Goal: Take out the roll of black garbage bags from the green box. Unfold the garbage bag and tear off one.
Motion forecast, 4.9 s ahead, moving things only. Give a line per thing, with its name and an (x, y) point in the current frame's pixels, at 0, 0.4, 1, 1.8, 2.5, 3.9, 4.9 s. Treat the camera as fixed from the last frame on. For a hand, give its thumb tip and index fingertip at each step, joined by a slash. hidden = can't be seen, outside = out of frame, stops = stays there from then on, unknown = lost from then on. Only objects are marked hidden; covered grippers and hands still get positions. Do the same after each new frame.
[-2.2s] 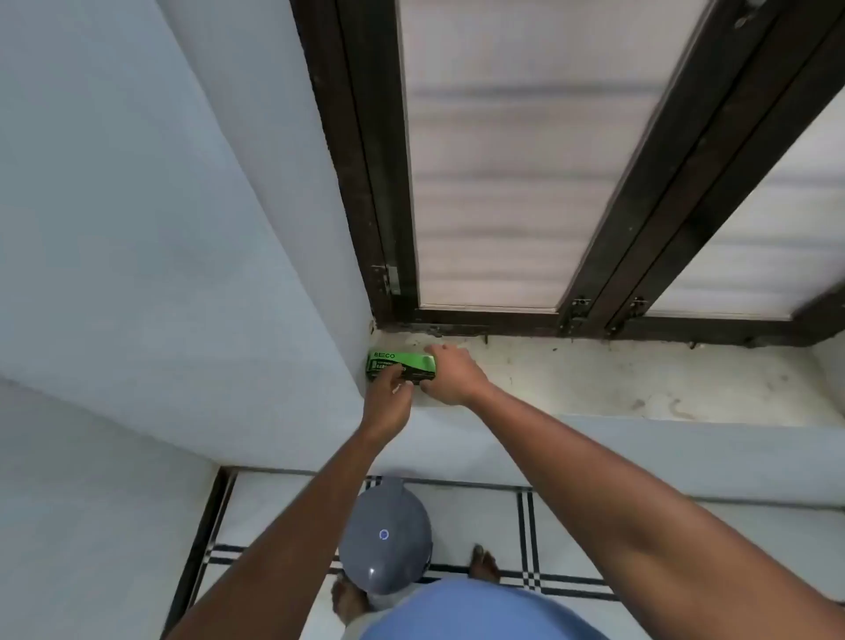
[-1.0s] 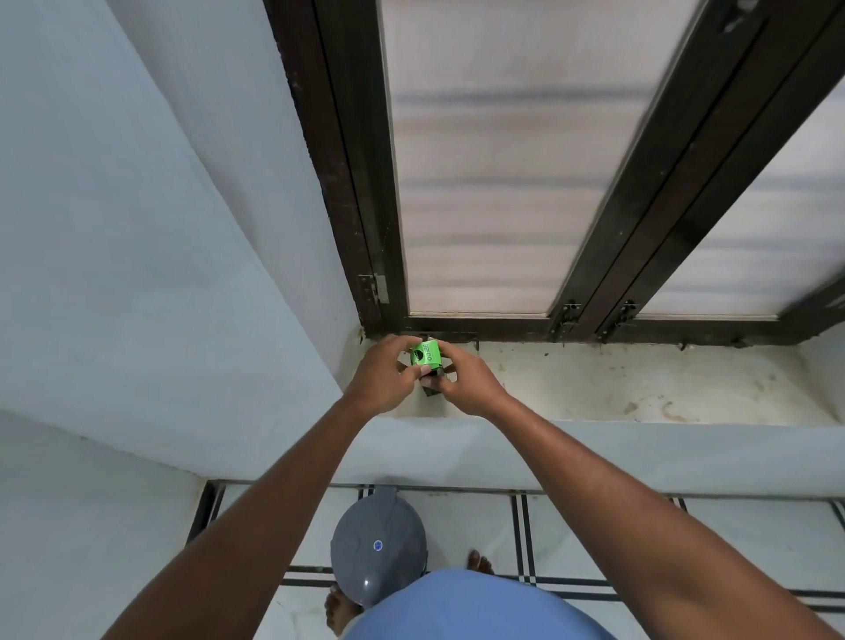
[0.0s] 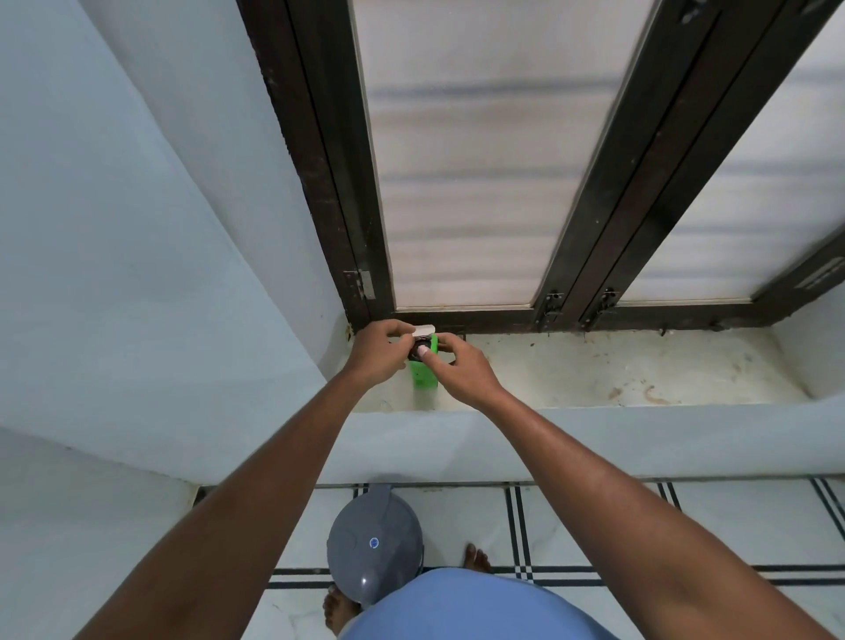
green cardboard box: (424, 363) (424, 369) (418, 369) (427, 369) (432, 369) (438, 367) (391, 365)
roll of black garbage bags: (420, 348) (427, 350) (420, 350) (420, 349) (420, 346) (410, 338) (384, 321)
left hand: (407, 336)/(415, 329) (406, 357)/(415, 338) (401, 358)/(403, 352) (421, 356)/(419, 332) (428, 356)/(412, 334) (430, 364)/(405, 314) (387, 314)/(374, 312)
right hand: (421, 347)/(423, 341) (442, 341)/(444, 343) (414, 370)/(423, 336) (409, 365)/(418, 334) (409, 367)/(417, 332) (402, 370)/(414, 352) (403, 381)/(415, 355)

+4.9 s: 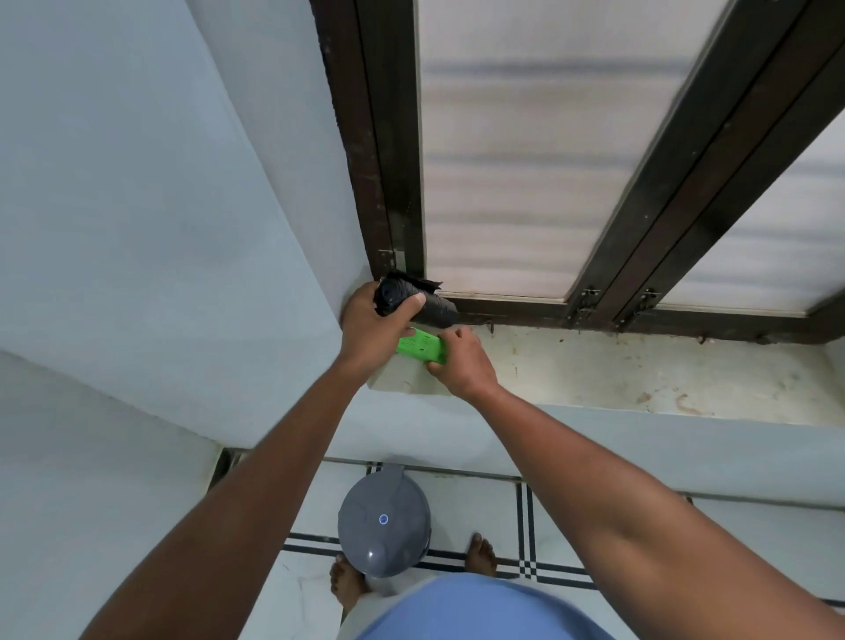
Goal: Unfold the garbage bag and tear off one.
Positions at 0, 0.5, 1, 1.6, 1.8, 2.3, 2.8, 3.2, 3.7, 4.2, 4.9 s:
green cardboard box: (420, 346) (454, 364) stops
roll of black garbage bags: (416, 302) (448, 332) (453, 319) (455, 314) (451, 318) (440, 322) (419, 319) (406, 316) (432, 318) (414, 310) (431, 312)
single black garbage bag: hidden hidden hidden (494, 302) (484, 314) (494, 311) (491, 314) (499, 308) (510, 327) (507, 322) (535, 321)
left hand: (419, 296)/(407, 292) (447, 313)/(421, 300) (467, 298)/(456, 300) (472, 307)/(459, 309) (467, 313)/(451, 302) (478, 319)/(459, 306) (446, 312)/(442, 311) (435, 298)/(426, 299) (446, 285)/(450, 293) (446, 296)/(453, 299) (447, 287)/(457, 289)
right hand: (428, 364)/(442, 340) (486, 306)/(475, 314) (459, 317)/(459, 320) (493, 317)/(486, 314) (484, 297)/(494, 289) (512, 294)/(500, 298) (536, 291)/(528, 301) (559, 287)/(553, 295) (473, 310)/(467, 318) (501, 308)/(493, 315) (472, 316)/(465, 328)

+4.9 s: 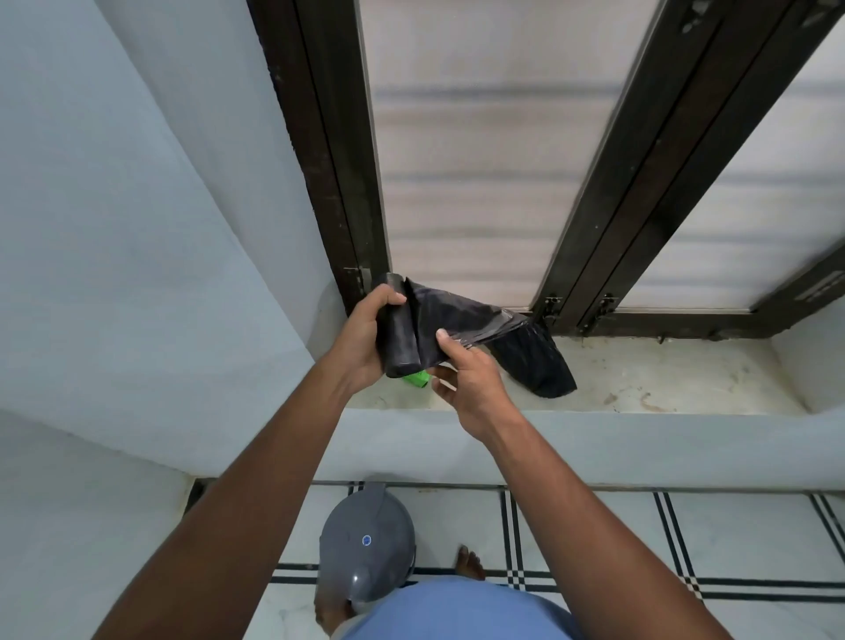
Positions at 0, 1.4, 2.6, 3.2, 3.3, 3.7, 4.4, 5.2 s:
roll of black garbage bags: (397, 327) (396, 322) (393, 350) (392, 356) (392, 356) (394, 355) (408, 354) (397, 351)
single black garbage bag: (499, 330) (513, 333) (472, 360) (476, 362) (476, 366) (476, 362) (483, 369) (476, 364)
left hand: (411, 301)/(422, 303) (419, 296)/(423, 302) (418, 320)/(415, 321) (419, 306)/(421, 314) stops
right hand: (438, 328)/(432, 341) (459, 337)/(456, 344) (440, 306)/(455, 330) (446, 311)/(460, 326) (439, 306)/(448, 319) (429, 304)/(431, 314) (435, 305)/(436, 321) (428, 299)/(431, 317)

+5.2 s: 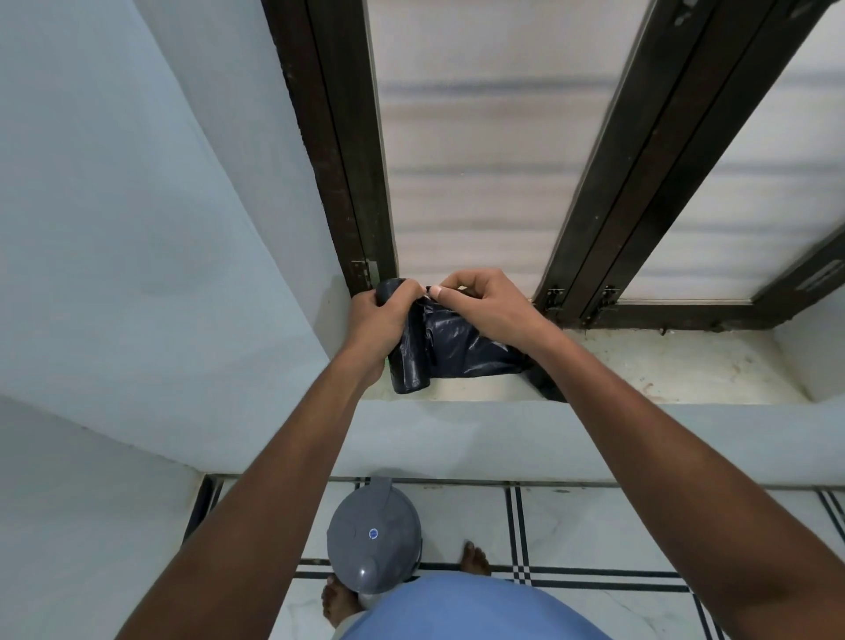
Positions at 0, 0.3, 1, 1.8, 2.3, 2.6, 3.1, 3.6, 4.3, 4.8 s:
roll of black garbage bags: (404, 338) (409, 337) (396, 329) (405, 329) (389, 329) (399, 338) (407, 334) (397, 310) (385, 356) (375, 364)
single black garbage bag: (481, 350) (485, 352) (490, 357) (489, 356) (487, 361) (475, 357) (471, 367) (507, 366) (485, 337) (461, 275)
left hand: (421, 289)/(424, 302) (420, 288)/(419, 303) (402, 277)/(391, 292) (405, 279)/(402, 292) (408, 295)/(401, 295) (422, 309)/(417, 312) (423, 303)/(422, 307) (406, 277)/(394, 277) (397, 325)/(394, 329) (382, 335)/(381, 339)
right hand: (433, 287)/(436, 305) (434, 288)/(433, 304) (445, 307)/(461, 329) (449, 289)/(458, 318) (424, 311)/(431, 333) (432, 297)/(428, 318) (425, 296)/(428, 328) (464, 324)/(472, 344) (471, 318)/(465, 308) (449, 248)/(455, 253)

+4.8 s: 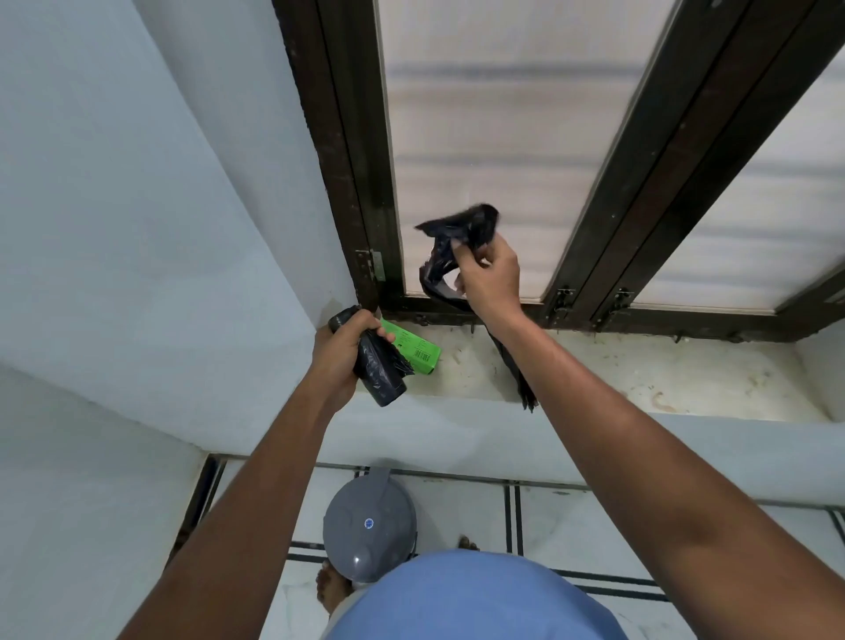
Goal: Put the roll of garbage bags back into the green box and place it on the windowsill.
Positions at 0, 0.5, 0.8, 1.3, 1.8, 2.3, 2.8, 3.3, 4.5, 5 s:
roll of black garbage bags: (372, 358) (410, 373) (425, 373) (442, 344) (419, 341) (446, 335) (455, 343) (482, 351) (423, 334) (415, 335)
single black garbage bag: (462, 271) (475, 352) (481, 356) (490, 368) stops
left hand: (381, 328)/(379, 333) (419, 343)/(417, 349) (437, 343)/(438, 350) (433, 312)/(438, 317) (398, 331)/(397, 320) (420, 322)/(419, 307) (401, 323)/(391, 355) (426, 322)/(397, 340) (418, 363)/(391, 326) (418, 366)/(397, 341)
right hand: (455, 242)/(461, 247) (496, 366)/(500, 355) (495, 350)/(529, 325) (433, 362)/(444, 342) (435, 355)/(444, 341) (438, 298)/(424, 352) (451, 318)/(443, 349) (480, 326)/(471, 355) (419, 333)/(440, 339) (421, 332)/(426, 311)

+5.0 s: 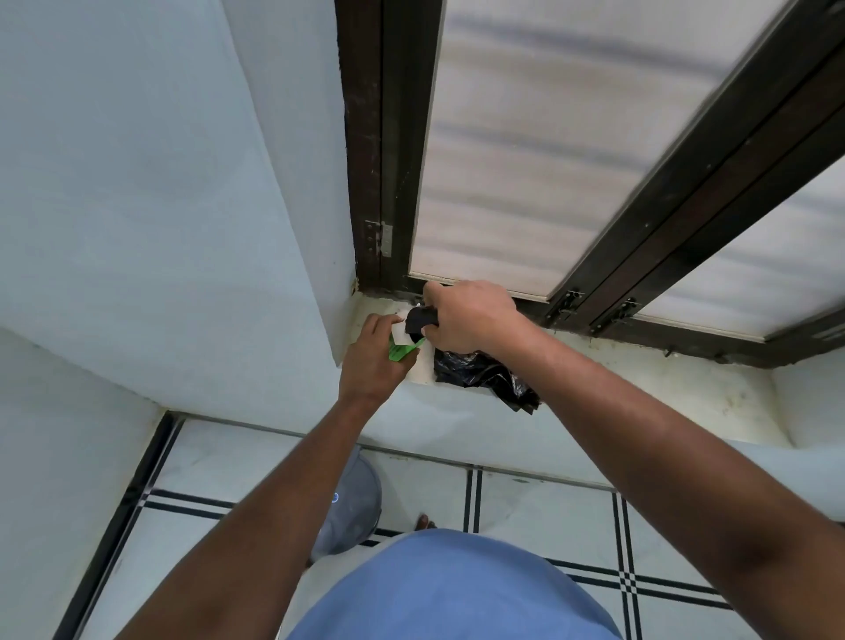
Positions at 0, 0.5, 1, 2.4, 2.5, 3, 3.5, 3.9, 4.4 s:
green cardboard box: (401, 346) (396, 348) (393, 350) (391, 345) (392, 346) (395, 341) (398, 335) (403, 336) (400, 326)
roll of black garbage bags: (421, 322) (412, 323) (403, 328) (388, 322) (390, 322) (399, 318) (399, 311) (404, 311) hidden
left hand: (417, 353)/(396, 324) (415, 354)/(392, 326) (413, 356)/(388, 330) (403, 354)/(377, 338) (405, 353)/(377, 336) (406, 348)/(376, 326) (398, 343)/(390, 313) (393, 347)/(392, 316) (395, 328)/(391, 303)
right hand: (428, 320)/(435, 297) (431, 307)/(417, 297) (414, 321)/(409, 307) (406, 318)/(401, 302) (414, 324)/(405, 311) (419, 336)/(411, 310) (407, 311)/(416, 305) (413, 318)/(411, 292) (411, 290)/(402, 297)

